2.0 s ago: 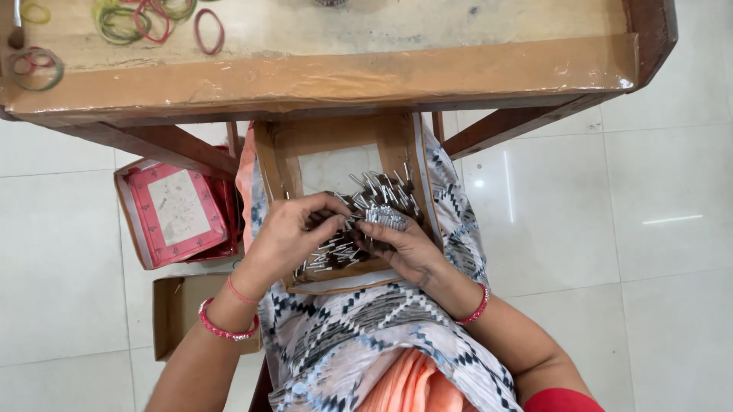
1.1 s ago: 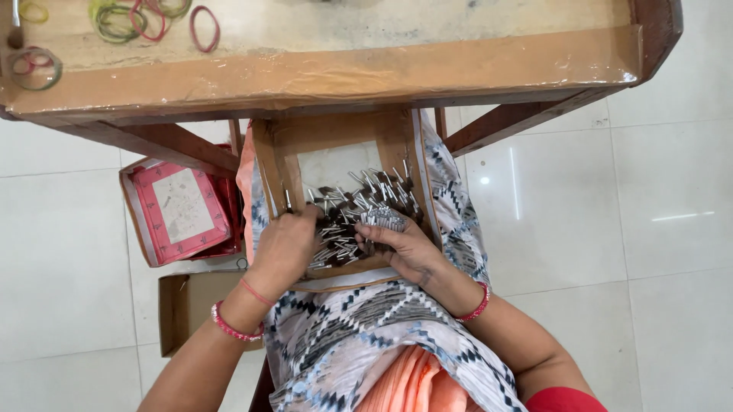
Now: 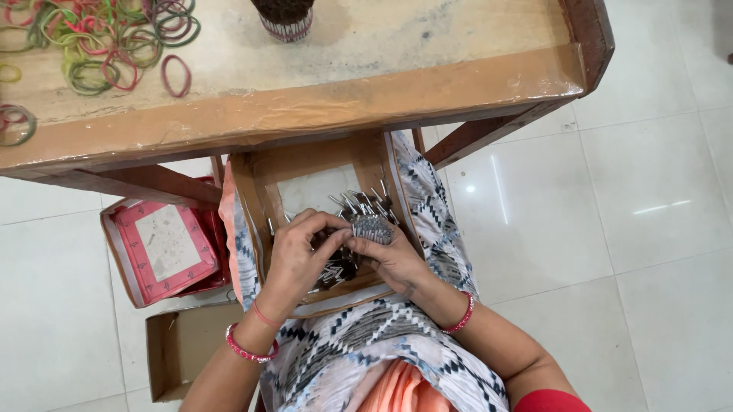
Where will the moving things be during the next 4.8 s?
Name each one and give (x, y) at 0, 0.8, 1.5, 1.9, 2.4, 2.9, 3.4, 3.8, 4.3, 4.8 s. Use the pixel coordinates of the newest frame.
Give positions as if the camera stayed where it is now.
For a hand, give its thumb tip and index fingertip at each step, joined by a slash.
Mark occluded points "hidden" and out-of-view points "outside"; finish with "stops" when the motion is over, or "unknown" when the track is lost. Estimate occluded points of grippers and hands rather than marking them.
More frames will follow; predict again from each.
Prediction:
left hand: (344, 233)/(344, 224) (345, 250)/(339, 236) (299, 231)/(291, 217) (288, 232)/(285, 216) (338, 239)/(337, 228) (331, 244)/(332, 228) (365, 268)/(349, 219) (379, 282)/(382, 225) (300, 228)/(313, 209) (333, 228)/(327, 213)
right hand: (356, 240)/(354, 224) (363, 232)/(355, 226) (358, 248)/(353, 240) (359, 239)/(356, 233) (363, 241)/(357, 232) (368, 238)/(360, 236) (362, 246)/(355, 232) (359, 259)/(349, 241) (373, 236)/(370, 226) (372, 234)/(368, 227)

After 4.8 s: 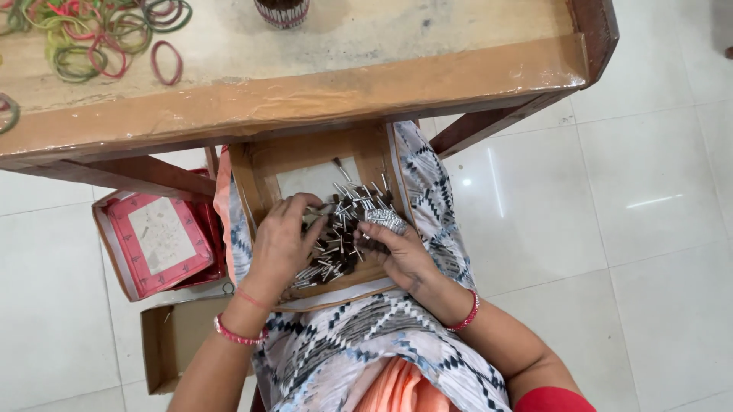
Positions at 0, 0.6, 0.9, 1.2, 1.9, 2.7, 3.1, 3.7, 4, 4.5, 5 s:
left hand: (329, 223)/(323, 208) (352, 245)/(343, 214) (345, 231)/(345, 214) (352, 241)/(344, 224) (374, 280)/(385, 227) (324, 235)/(317, 217) (338, 241)/(337, 225) (339, 236)/(341, 226) (368, 277)/(370, 217) (277, 229)/(285, 212) (320, 234)/(321, 212)
right hand: (369, 228)/(364, 222) (365, 230)/(359, 220) (362, 236)/(356, 227) (366, 227)/(359, 221) (354, 257)/(345, 232) (368, 225)/(364, 222) (362, 232)/(352, 231) (354, 243)/(350, 225) (348, 255)/(340, 234) (362, 231)/(357, 226) (352, 243)/(348, 232)

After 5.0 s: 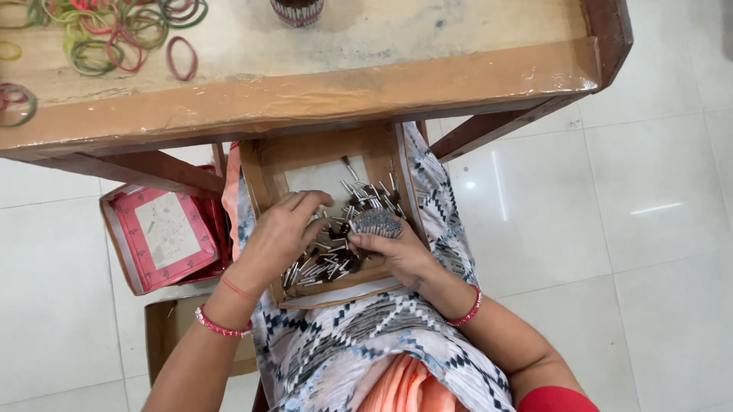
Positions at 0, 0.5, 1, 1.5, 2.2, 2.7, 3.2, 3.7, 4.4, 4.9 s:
left hand: (328, 228)/(330, 206) (342, 242)/(343, 216) (326, 233)/(333, 213) (346, 218)/(340, 208) (370, 244)/(362, 197) (382, 265)/(395, 218) (331, 207)/(332, 191) (351, 224)/(364, 210) (353, 221)/(349, 210) (338, 218)/(340, 195)
right hand: (359, 238)/(356, 227) (358, 231)/(355, 219) (376, 221)/(372, 212) (381, 218)/(377, 210) (376, 220)/(371, 210) (365, 249)/(357, 227) (394, 205)/(394, 195) (401, 201)/(399, 194) (384, 213)/(377, 206) (382, 221)/(379, 212)

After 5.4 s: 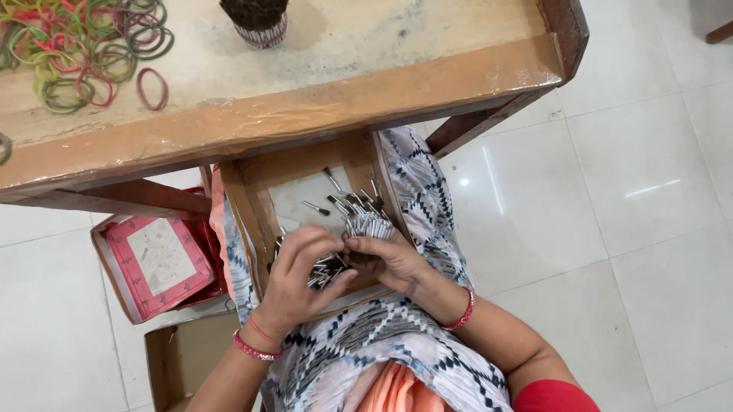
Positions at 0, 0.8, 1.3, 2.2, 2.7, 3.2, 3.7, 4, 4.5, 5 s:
left hand: (354, 273)/(338, 238) (371, 280)/(383, 236) (305, 225)/(310, 209) (338, 246)/(343, 231) (337, 234)/(335, 214) (336, 236)/(335, 225) (324, 226)/(324, 210) (362, 245)/(363, 231) (343, 228)/(353, 212) (366, 250)/(377, 234)
right hand: (356, 243)/(348, 237) (353, 267)/(342, 240) (370, 218)/(372, 204) (372, 221)/(370, 207) (367, 228)/(364, 217) (361, 234)/(360, 215) (376, 222)/(374, 214) (378, 219)/(370, 215) (393, 213)/(388, 204) (384, 217)/(375, 213)

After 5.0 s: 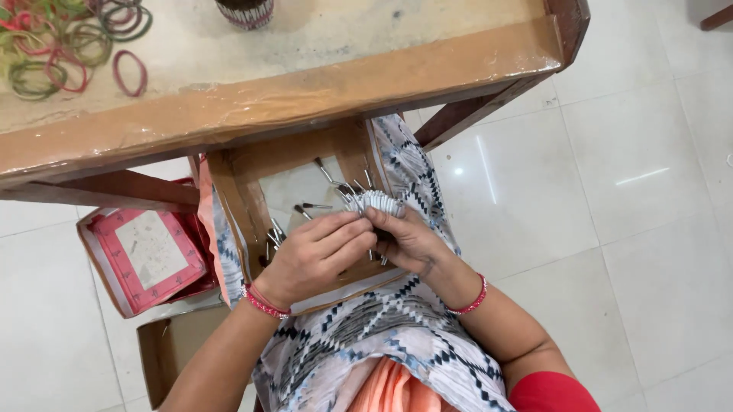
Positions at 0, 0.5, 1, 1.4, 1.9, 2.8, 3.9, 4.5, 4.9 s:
left hand: (355, 243)/(365, 227) (357, 220)/(368, 198) (341, 246)/(348, 234) (349, 242)/(336, 208) (336, 233)/(354, 194) (361, 253)/(352, 190) (312, 175)/(322, 156) (340, 179)/(339, 165) (368, 191)/(365, 174)
right hand: (374, 207)/(365, 203) (395, 198)/(390, 185) (360, 215)/(349, 214) (357, 223)/(351, 207) (343, 236)/(351, 203) (349, 230)/(346, 210) (385, 212)/(382, 197) (404, 190)/(404, 180) (431, 178)/(430, 170)

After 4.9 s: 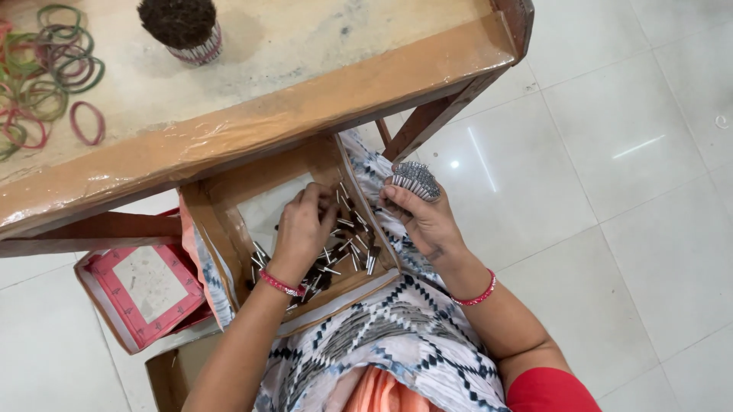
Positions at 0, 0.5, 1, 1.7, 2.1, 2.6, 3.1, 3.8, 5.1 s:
left hand: (337, 209)/(333, 192) (342, 206)/(336, 189) (344, 205)/(340, 185) (350, 287)/(358, 225) (268, 243)/(278, 226) (298, 253)/(296, 229) (304, 238)/(301, 218) (327, 232)/(333, 214) (311, 236)/(305, 225)
right hand: (394, 191)/(393, 183) (400, 191)/(400, 177) (387, 196)/(389, 185) (334, 270)/(322, 244) (336, 258)/(329, 242) (320, 244)/(323, 225) (346, 223)/(349, 202) (377, 213)/(378, 192) (331, 242)/(330, 218)

